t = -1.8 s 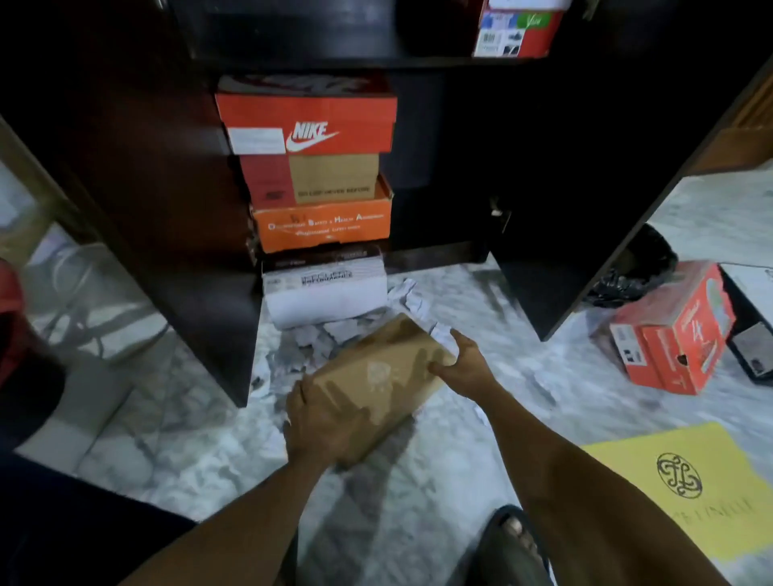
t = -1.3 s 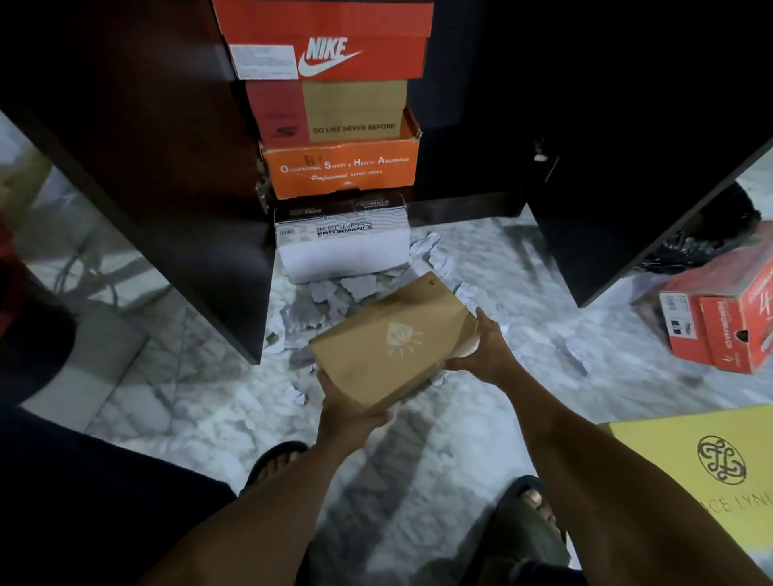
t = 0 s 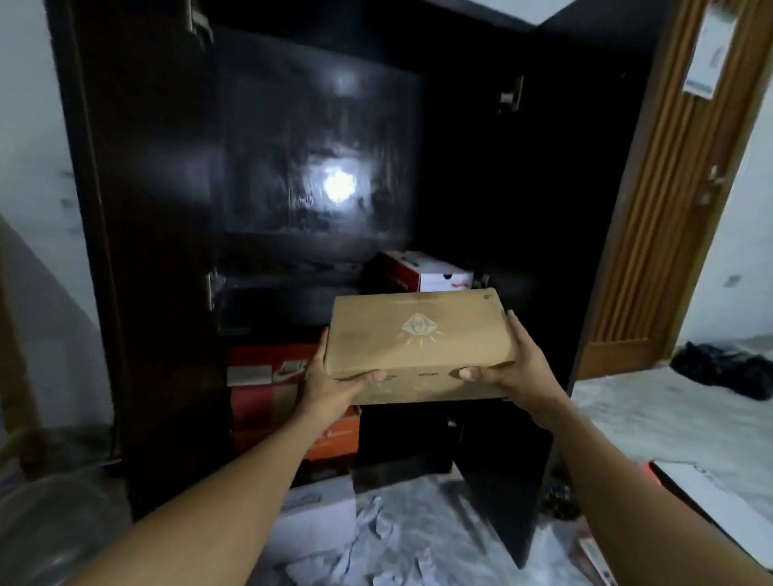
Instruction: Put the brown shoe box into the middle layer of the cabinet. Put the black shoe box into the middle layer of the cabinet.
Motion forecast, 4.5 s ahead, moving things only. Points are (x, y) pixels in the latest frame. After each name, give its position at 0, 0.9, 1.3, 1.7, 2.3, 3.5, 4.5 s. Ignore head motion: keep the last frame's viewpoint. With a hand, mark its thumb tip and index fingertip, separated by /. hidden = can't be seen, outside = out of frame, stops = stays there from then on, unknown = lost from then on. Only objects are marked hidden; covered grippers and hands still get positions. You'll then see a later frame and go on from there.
brown cardboard shoe box: (419, 342) (463, 263) (450, 259) (442, 256) (435, 253) hidden hidden
black and white Skechers GoWalk shoe box: (312, 514) hidden hidden hidden hidden (296, 505) (343, 554)
left hand: (381, 383)/(351, 336) (436, 258)/(429, 256) (445, 277)/(423, 252) (435, 269)/(417, 248) (425, 264)/(413, 245) (276, 516)/(253, 505) outside/(283, 575)
right hand: (463, 377)/(507, 314) (465, 287)/(500, 275) (472, 270)/(486, 252) (453, 275)/(466, 258) (451, 276)/(459, 259) (344, 502)/(349, 481) (389, 557)/(417, 520)

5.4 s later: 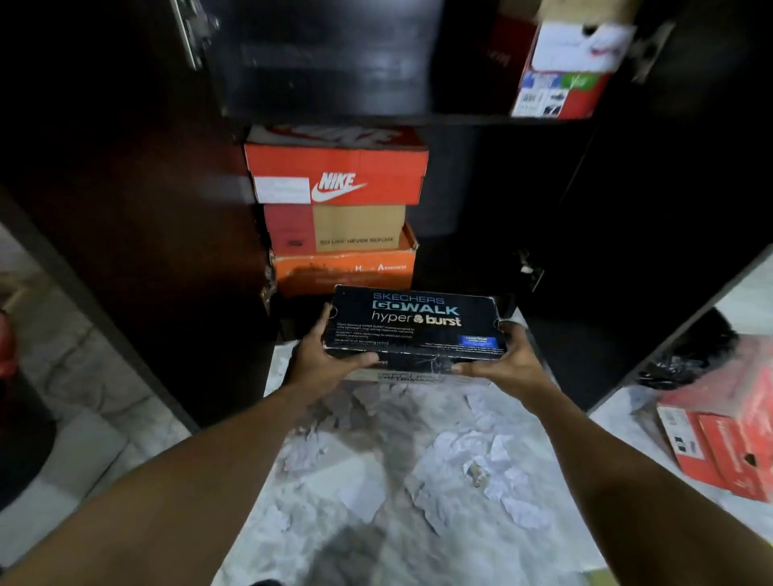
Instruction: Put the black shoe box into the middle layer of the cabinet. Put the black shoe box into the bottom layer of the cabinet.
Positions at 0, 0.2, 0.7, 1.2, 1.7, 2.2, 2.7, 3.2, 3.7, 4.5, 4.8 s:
black and white Skechers GoWalk shoe box: (414, 331) (456, 249) outside outside outside outside outside outside stops
left hand: (378, 357)/(330, 304) (407, 289)/(364, 217) outside outside outside outside outside outside outside outside outside
right hand: (457, 376)/(491, 332) (510, 312)/(559, 228) outside outside outside outside outside outside outside unknown

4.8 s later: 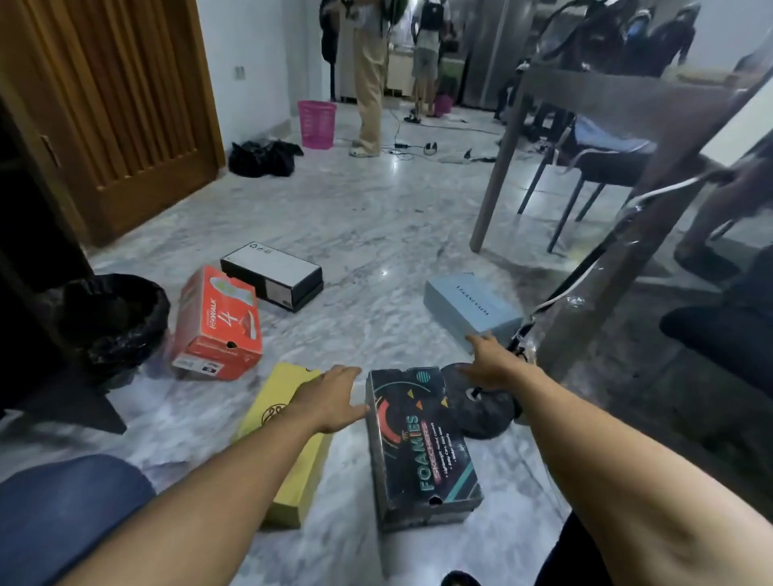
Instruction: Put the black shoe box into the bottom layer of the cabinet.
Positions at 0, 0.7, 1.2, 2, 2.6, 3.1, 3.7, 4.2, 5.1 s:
black patterned Foamies shoe box: (422, 445) (416, 437) (379, 447) (382, 461) (386, 450) (317, 390) outside hidden hidden
left hand: (371, 405)/(359, 363) (395, 487)/(386, 436) (372, 491)/(332, 438) (331, 475)/(311, 446) (354, 505)/(322, 450) (281, 432)/(231, 388) outside unknown
right hand: (454, 362)/(472, 333) (446, 491)/(461, 466) (412, 512)/(405, 486) (423, 506)/(454, 460) (423, 503)/(452, 453) (372, 426)/(397, 373) outside outside outside

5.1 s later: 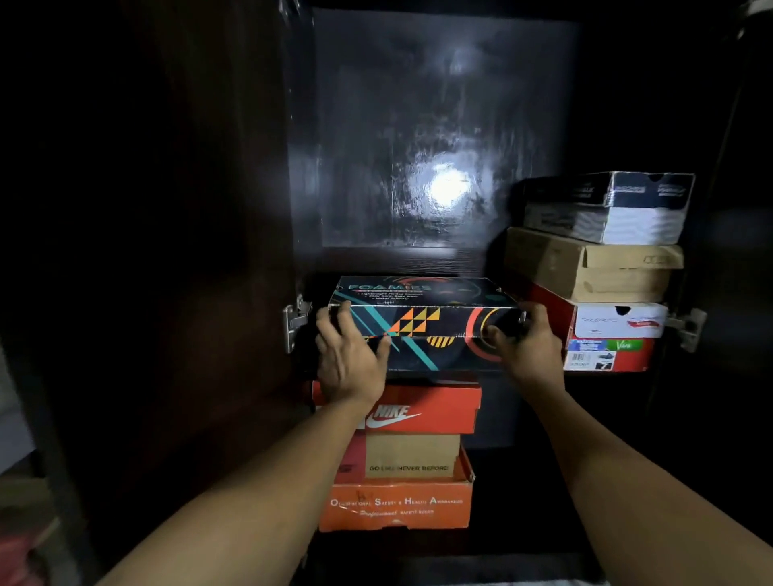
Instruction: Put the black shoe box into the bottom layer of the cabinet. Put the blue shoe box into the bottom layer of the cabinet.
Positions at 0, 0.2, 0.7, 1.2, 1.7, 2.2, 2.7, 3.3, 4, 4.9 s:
black patterned Foamies shoe box: (420, 323) (410, 319) (386, 306) (374, 316) stops
left hand: (388, 333)/(345, 307) (389, 332)/(338, 297) (371, 334)/(333, 293) (399, 384)/(363, 334) outside unknown
right hand: (490, 330)/(514, 312) (475, 325)/(497, 300) (433, 330)/(465, 287) (435, 374)/(474, 328) outside unknown

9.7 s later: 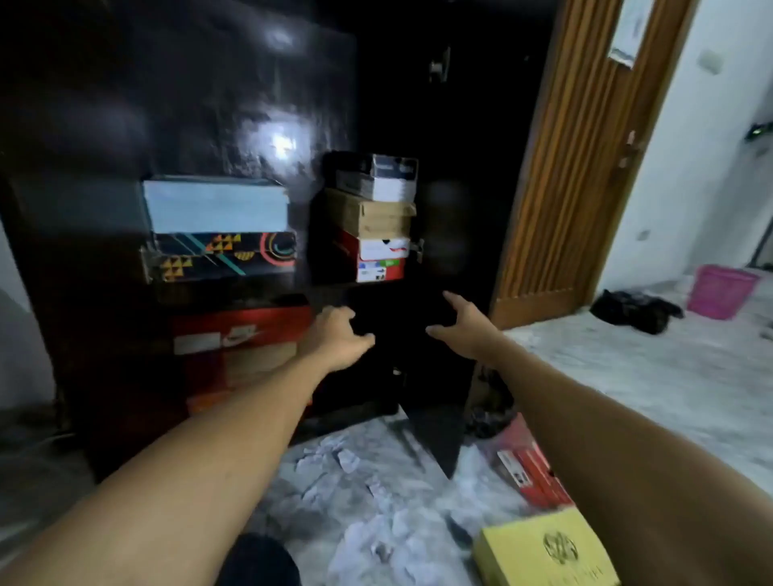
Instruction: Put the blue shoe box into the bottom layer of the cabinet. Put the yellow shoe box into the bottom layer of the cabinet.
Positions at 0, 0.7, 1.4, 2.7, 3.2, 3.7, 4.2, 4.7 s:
yellow Lace Lynelle shoe box: (546, 552) (546, 552) (568, 576) outside (468, 539) (322, 338) (266, 151) (238, 153)
left hand: (375, 336)/(354, 316) (550, 467)/(519, 439) outside/(500, 572) outside/(465, 541) (430, 575)/(398, 492) (277, 379)/(242, 312) (212, 155)/(178, 146) (178, 141)/(130, 108)
right hand: (427, 329)/(447, 294) (642, 512)/(665, 482) outside outside outside/(534, 540) (376, 378)/(395, 328) (326, 173)/(354, 165) (292, 181)/(314, 153)

